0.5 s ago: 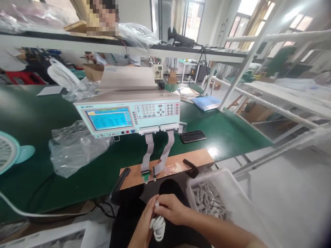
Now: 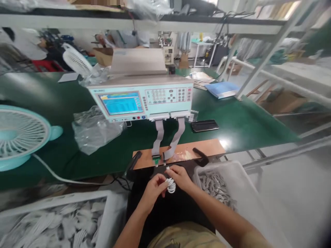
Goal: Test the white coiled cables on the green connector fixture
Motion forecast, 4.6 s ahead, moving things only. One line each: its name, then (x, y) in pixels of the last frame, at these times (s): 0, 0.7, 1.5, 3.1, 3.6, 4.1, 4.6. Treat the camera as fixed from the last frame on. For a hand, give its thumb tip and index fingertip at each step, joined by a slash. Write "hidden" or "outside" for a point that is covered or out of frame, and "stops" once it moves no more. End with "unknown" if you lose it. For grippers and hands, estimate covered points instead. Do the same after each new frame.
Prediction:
white coiled cable: (171, 185) (162, 181) stops
white coiled cable: hidden hidden hidden outside (155, 201) (154, 197) (156, 200)
left hand: (168, 183)/(166, 184) (156, 181)/(156, 177) (155, 171)/(158, 176) outside (155, 169)/(155, 179) (155, 170)/(156, 179) (156, 168)/(158, 175)
right hand: (167, 172)/(166, 177) (161, 168)/(162, 175) (160, 169)/(159, 173) (159, 171)/(160, 169) (161, 171)/(159, 174) (160, 170)/(160, 171) (161, 170)/(162, 174)

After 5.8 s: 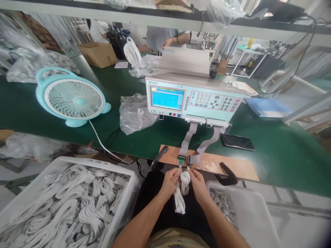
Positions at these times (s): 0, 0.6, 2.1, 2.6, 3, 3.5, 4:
white coiled cable: (179, 200) (179, 191) (176, 198) (174, 198) (173, 195) (173, 192) hidden
right hand: (188, 170)/(186, 176) (187, 171)/(184, 170) (189, 175)/(186, 181) (189, 171)/(186, 176) (187, 172)/(185, 173) (187, 172)/(186, 177) (224, 99)/(232, 87)

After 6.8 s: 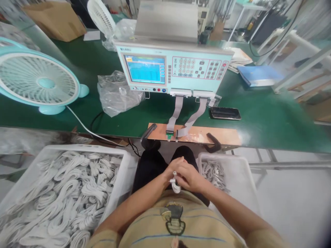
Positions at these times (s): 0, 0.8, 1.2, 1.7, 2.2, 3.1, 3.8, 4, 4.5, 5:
white coiled cable: (175, 184) (175, 155) (176, 153) (174, 153) (176, 151) (174, 154) (197, 170) hidden hidden hidden
white coiled cable: hidden hidden hidden hidden hidden hidden (167, 172) (171, 173) (169, 171) (172, 157)
left hand: (184, 157)/(185, 163) (169, 152)/(171, 148) (169, 147)/(170, 153) (169, 142)/(170, 150) (168, 144)/(170, 150) unknown
right hand: (177, 175)/(176, 178) (176, 145)/(174, 147) (176, 142)/(175, 145) (175, 142)/(173, 144) (175, 144)/(175, 144) (174, 143)/(173, 143) (192, 160)/(194, 164) (195, 170)/(191, 166) (173, 165)/(171, 166) (176, 146)/(174, 149)

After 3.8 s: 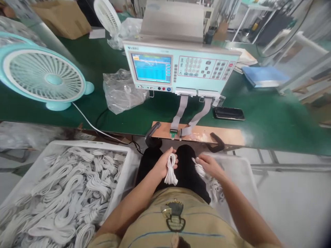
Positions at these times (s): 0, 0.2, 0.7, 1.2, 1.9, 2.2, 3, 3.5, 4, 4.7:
white coiled cable: (171, 169) (175, 171) (173, 169) (175, 155) (180, 153) stops
left hand: (174, 149)/(176, 152) (179, 153)/(179, 154) (172, 154)/(173, 152) (176, 148)/(175, 151) (175, 144)/(175, 150) (174, 142)/(173, 148) (173, 140)/(174, 146) (173, 140)/(176, 143) (167, 144)/(168, 149) (66, 150)/(53, 152)
right hand: (196, 158)/(197, 163) (198, 169)/(194, 165) (176, 163)/(175, 164) (179, 144)/(177, 147) (179, 141)/(178, 145) (179, 141)/(179, 145) (179, 141)/(178, 145) (179, 140)/(178, 145) stops

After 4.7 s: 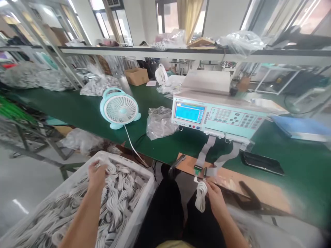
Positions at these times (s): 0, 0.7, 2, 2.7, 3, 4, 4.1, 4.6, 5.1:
white coiled cable: (107, 166) (188, 182) hidden (202, 204) (202, 197) (199, 190) stops
left hand: (112, 163)/(103, 163) (198, 179)/(196, 181) unknown
right hand: (203, 181)/(199, 182) (204, 179)/(201, 184) (199, 211)/(198, 206) (205, 189)/(204, 193) (205, 184)/(203, 187) (205, 181)/(202, 184) (204, 181)/(202, 184) (205, 181)/(203, 185) (205, 181)/(201, 181)

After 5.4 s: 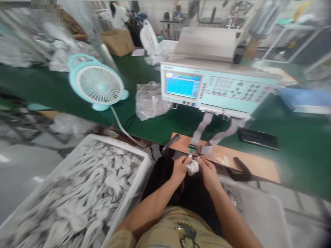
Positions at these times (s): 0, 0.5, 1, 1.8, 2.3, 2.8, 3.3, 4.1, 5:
white coiled cable: hidden hidden (79, 160) (185, 182) (192, 191) (191, 198) (195, 176) (198, 170) (197, 170)
left hand: (191, 158)/(191, 164) (101, 166)/(109, 160) (83, 155)/(80, 152) (197, 160)/(194, 165) (196, 169)/(197, 174) (198, 170)/(198, 173) (194, 168)/(198, 166) (193, 163)/(193, 167) (193, 157)/(195, 162)
right hand: (199, 159)/(197, 159) (198, 159)/(196, 159) (199, 160)/(195, 159) (199, 161)/(197, 165) (213, 200)/(208, 193) (192, 193)/(189, 193) (197, 168)/(194, 168) (201, 160)/(199, 162) (200, 160)/(199, 160)

